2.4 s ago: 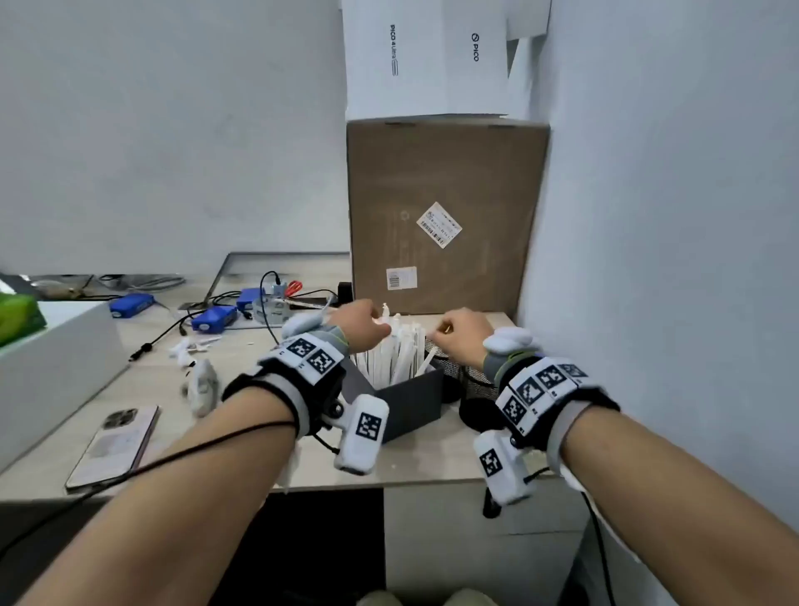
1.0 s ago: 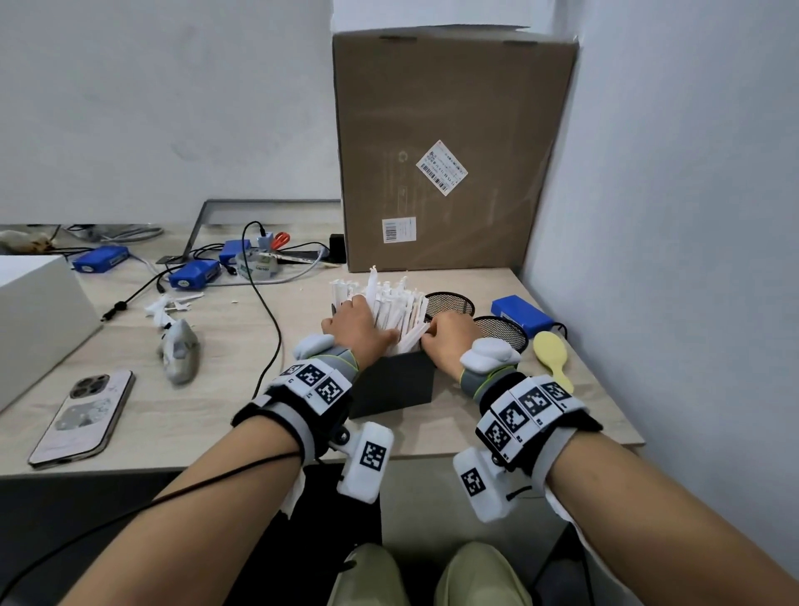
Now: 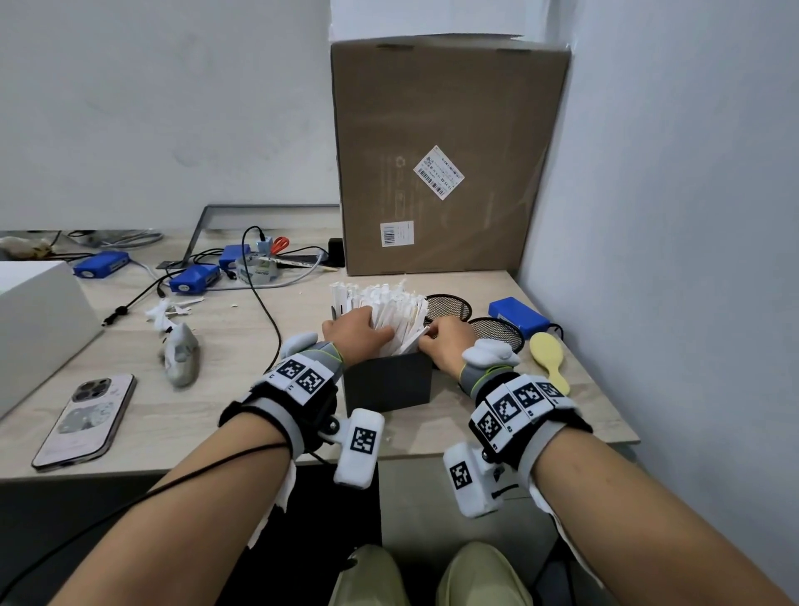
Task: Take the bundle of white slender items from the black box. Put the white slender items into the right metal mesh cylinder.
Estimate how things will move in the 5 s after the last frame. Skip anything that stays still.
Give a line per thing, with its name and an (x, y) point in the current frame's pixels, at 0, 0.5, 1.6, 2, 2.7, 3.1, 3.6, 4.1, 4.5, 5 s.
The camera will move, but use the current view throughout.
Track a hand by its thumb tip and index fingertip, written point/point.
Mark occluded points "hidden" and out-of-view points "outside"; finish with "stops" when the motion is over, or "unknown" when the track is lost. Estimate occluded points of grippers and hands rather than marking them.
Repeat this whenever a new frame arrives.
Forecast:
bundle of white paper-wrapped straws: hidden (369, 305) (387, 256) (427, 261) (478, 269) (529, 274) (518, 299) (508, 311) (505, 335) (488, 331)
left hand: (388, 325)/(373, 329) (385, 307)/(379, 305) (405, 232)/(401, 245) (447, 269)/(446, 280) (489, 299)/(492, 292) (505, 326)/(469, 283) (504, 357)/(470, 310) (502, 353)/(471, 312) (495, 357)/(470, 315) (479, 359)/(461, 323)
right hand: (422, 338)/(426, 345) (420, 339)/(427, 343) (441, 268)/(393, 280) (431, 236)/(419, 252) (468, 245)/(476, 261) (529, 238)/(535, 255) (519, 262)/(526, 272) (490, 285)/(502, 281) (481, 321)/(503, 327) (486, 330)/(508, 307)

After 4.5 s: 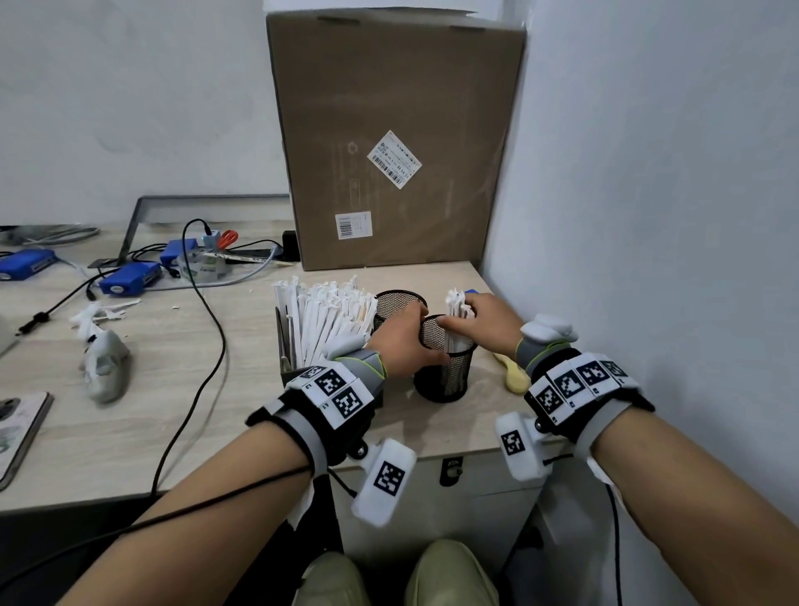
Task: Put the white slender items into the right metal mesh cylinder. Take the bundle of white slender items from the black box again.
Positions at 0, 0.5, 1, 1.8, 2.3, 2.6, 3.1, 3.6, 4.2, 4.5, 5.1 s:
bundle of white paper-wrapped straws: (456, 335) (437, 329) stops
bundle of white paper-wrapped straws: hidden hidden hidden hidden hidden hidden hidden (322, 317) (269, 283) (261, 258) (281, 258)
left hand: (449, 356)/(424, 312) (432, 360)/(415, 321) (415, 339)/(410, 312) (334, 348)/(300, 317) (323, 334)/(311, 325) (327, 330)/(315, 329) (347, 343)/(327, 346) (336, 322)/(332, 326) (277, 258)/(284, 263) (254, 226)/(261, 230) (268, 222)/(272, 224)
right hand: (435, 318)/(457, 325) (439, 328)/(464, 303) (448, 329)/(485, 287) (351, 330)/(364, 339) (350, 338)/(364, 352) (352, 339)/(363, 354) (350, 338)/(365, 353) (346, 334)/(362, 351) (337, 333)/(364, 347) (376, 289)/(375, 292) (359, 283)/(343, 293)

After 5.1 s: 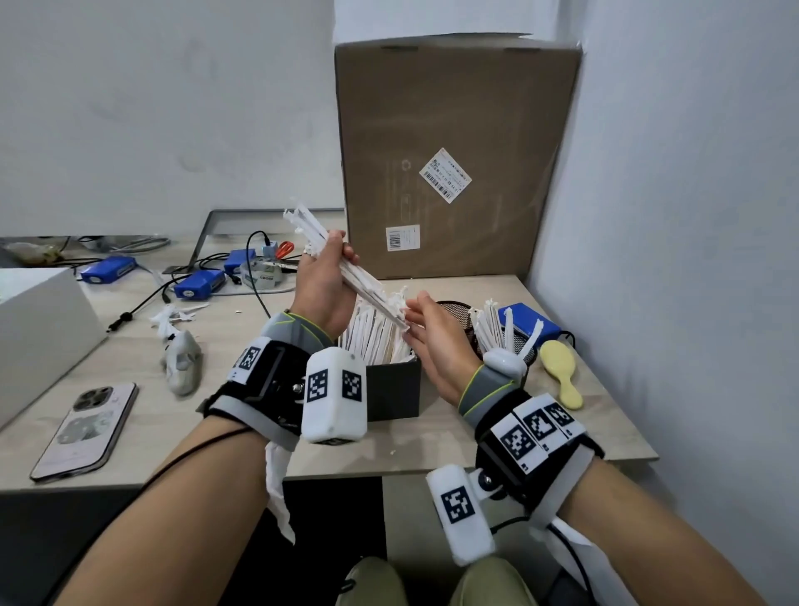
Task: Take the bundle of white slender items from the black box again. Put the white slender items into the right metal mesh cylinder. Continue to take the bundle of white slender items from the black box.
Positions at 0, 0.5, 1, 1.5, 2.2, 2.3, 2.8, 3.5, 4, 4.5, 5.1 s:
bundle of white paper-wrapped straws: (348, 267) (362, 272) (397, 281) (454, 287) (560, 308) (553, 313) (528, 335) (513, 339) (504, 344) hidden hidden
left hand: (339, 234)/(342, 236) (369, 242)/(375, 260) (429, 278)/(424, 291) (479, 292)/(484, 295) (483, 328)/(479, 319) (485, 336)/(480, 329) (483, 338)/(492, 334) (502, 319)/(505, 320) (473, 327)/(480, 316) (425, 297)/(440, 276) (400, 355)/(371, 331)
right hand: (419, 293)/(402, 302) (424, 290)/(389, 309) (453, 208)/(436, 206) (436, 260)/(444, 243) (574, 260)/(550, 275) (565, 265)/(542, 281) (520, 306)/(512, 318) (488, 307)/(492, 319) (493, 326)/(500, 298) (494, 295)/(491, 288) (419, 342)/(429, 357)

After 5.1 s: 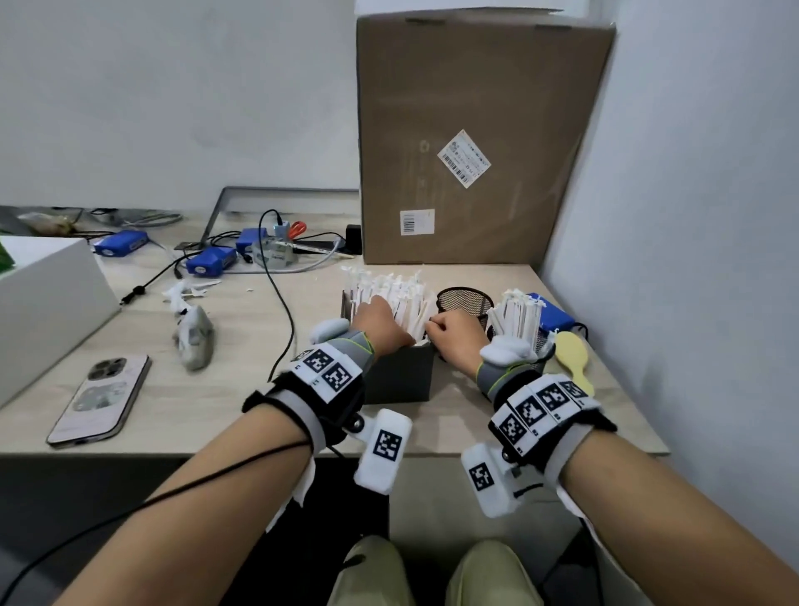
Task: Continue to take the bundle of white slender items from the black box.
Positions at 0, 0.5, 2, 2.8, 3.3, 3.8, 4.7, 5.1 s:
bundle of white paper-wrapped straws: hidden hidden hidden (373, 299) (363, 287) (351, 275) (373, 245) (403, 253)
left hand: (412, 339)/(383, 314) (402, 334)/(390, 331) (402, 325)/(392, 317) (387, 302)/(390, 312) (378, 278)/(388, 289) (375, 260)/(377, 267) (383, 209)/(388, 221) (426, 221)/(425, 240)
right hand: (432, 326)/(442, 342) (430, 322)/(433, 335) (428, 322)/(432, 336) (429, 323)/(433, 337) (430, 324)/(433, 337) (431, 326)/(430, 336) (442, 258)/(398, 278) (453, 264)/(406, 288)

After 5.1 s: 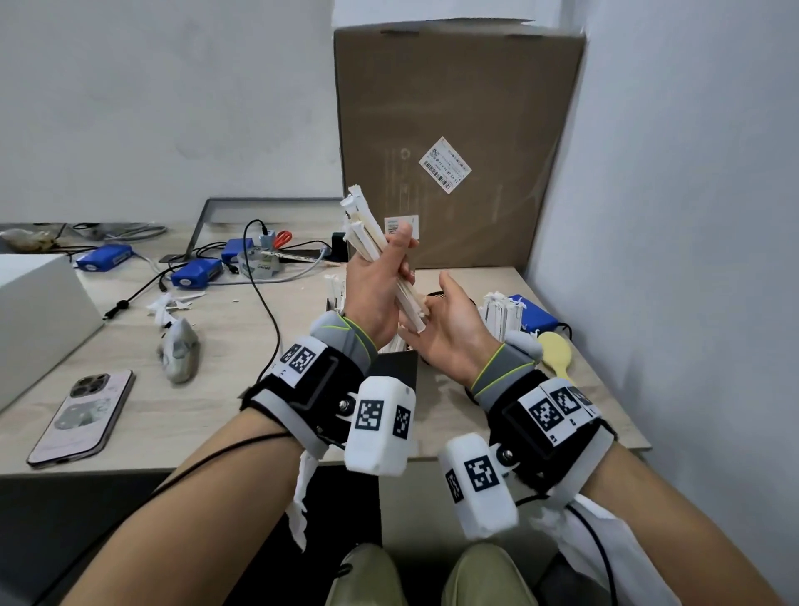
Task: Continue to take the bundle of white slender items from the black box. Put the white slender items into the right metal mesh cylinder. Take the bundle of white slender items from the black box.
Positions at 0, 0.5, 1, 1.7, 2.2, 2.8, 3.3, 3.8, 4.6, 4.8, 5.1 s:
bundle of white paper-wrapped straws: (385, 260) (460, 314) (472, 300) (536, 315) (511, 328) (503, 332) hidden hidden hidden hidden hidden
left hand: (405, 228)/(405, 246) (482, 282)/(484, 294) (494, 288)/(507, 277) (490, 333)/(488, 331) (530, 344)/(510, 318) (497, 331)/(493, 313) (394, 322)/(385, 305) (405, 337)/(373, 315) (405, 334)/(393, 330) (408, 338)/(400, 338) (394, 323)/(386, 324)
right hand: (435, 269)/(389, 294) (435, 245)/(438, 278) (457, 246)/(444, 264) (552, 265)/(531, 285) (500, 298)/(504, 302) (495, 310)/(503, 286) (435, 314)/(438, 321) (418, 336)/(422, 354) (416, 331)/(426, 351) stops

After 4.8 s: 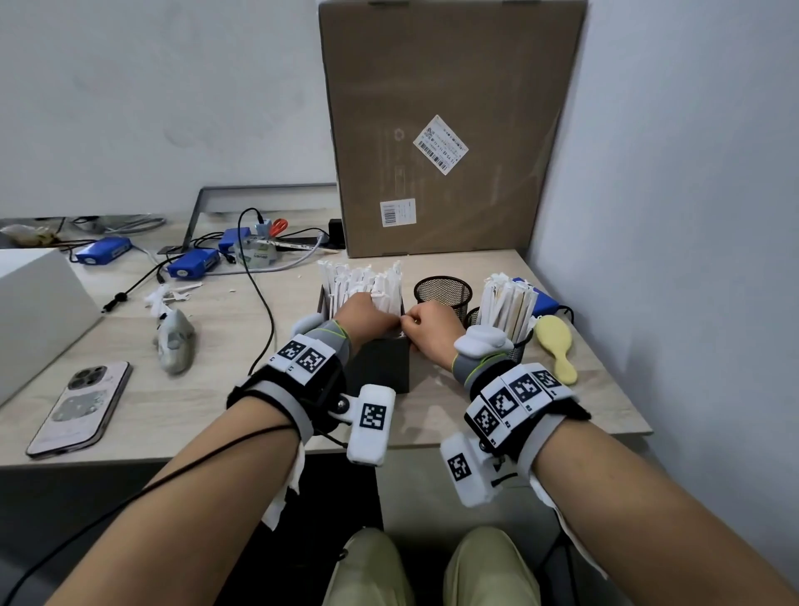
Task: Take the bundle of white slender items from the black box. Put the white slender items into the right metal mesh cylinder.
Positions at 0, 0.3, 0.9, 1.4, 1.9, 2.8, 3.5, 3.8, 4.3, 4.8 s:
bundle of white paper-wrapped straws: hidden (376, 300) (342, 278) (335, 273) (332, 246) (410, 272) (501, 282) (525, 279) (539, 292) (511, 303)
left hand: (399, 325)/(391, 325) (385, 310)/(378, 311) (351, 265)/(358, 271) (347, 253)/(349, 262) (329, 204)/(336, 216) (448, 273)/(442, 285) (520, 285)/(529, 270) (544, 296)/(551, 284) (488, 310)/(476, 282) (515, 329)/(506, 301)
right hand: (406, 318)/(413, 340) (403, 318)/(412, 338) (407, 317)/(411, 337) (382, 314)/(392, 322) (413, 254)/(375, 274) (465, 141)/(416, 146) (471, 253)/(465, 259) (509, 231)/(498, 260) (547, 244)/(541, 269) (493, 276)/(494, 297)

